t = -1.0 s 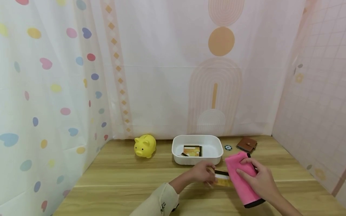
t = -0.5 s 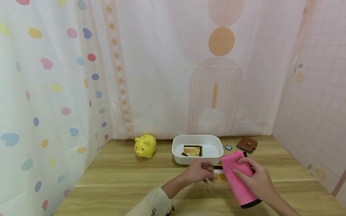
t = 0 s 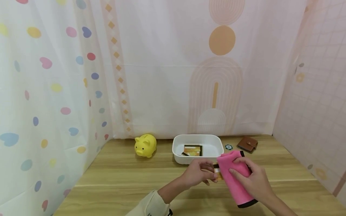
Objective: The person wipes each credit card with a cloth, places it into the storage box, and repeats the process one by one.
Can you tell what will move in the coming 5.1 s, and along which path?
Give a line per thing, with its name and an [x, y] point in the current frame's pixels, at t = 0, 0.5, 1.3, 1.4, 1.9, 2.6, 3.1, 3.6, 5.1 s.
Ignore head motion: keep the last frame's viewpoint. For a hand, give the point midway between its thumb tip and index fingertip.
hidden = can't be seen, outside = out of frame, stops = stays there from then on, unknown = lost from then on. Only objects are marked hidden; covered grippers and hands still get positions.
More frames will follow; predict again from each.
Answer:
gold credit card: [218, 173] hidden hidden hidden [215, 170] [213, 169] [211, 168] [210, 166] [205, 161]
pink cloth with black trim: [237, 179] [233, 180] [230, 177] [230, 177] [231, 175] [234, 175] stops
left hand: [208, 171] [209, 172] [209, 168] [209, 168] [207, 167] [201, 168] [196, 168] [191, 165] [188, 160]

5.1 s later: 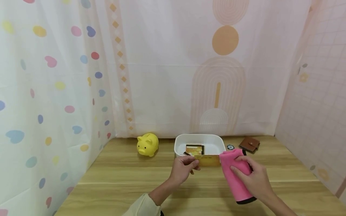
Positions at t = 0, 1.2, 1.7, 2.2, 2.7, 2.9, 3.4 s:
gold credit card: [208, 161] [201, 162] [202, 162] [203, 162] [206, 159] [206, 160] [201, 155]
pink cloth with black trim: [238, 176] [218, 169] [214, 169] [219, 167] [226, 166] [228, 166] [234, 169]
left hand: [191, 159] [196, 164] [195, 165] [195, 163] [193, 163] [192, 163] [186, 158]
right hand: [224, 163] [205, 158] [201, 159] [207, 157] [214, 155] [215, 156] [219, 158]

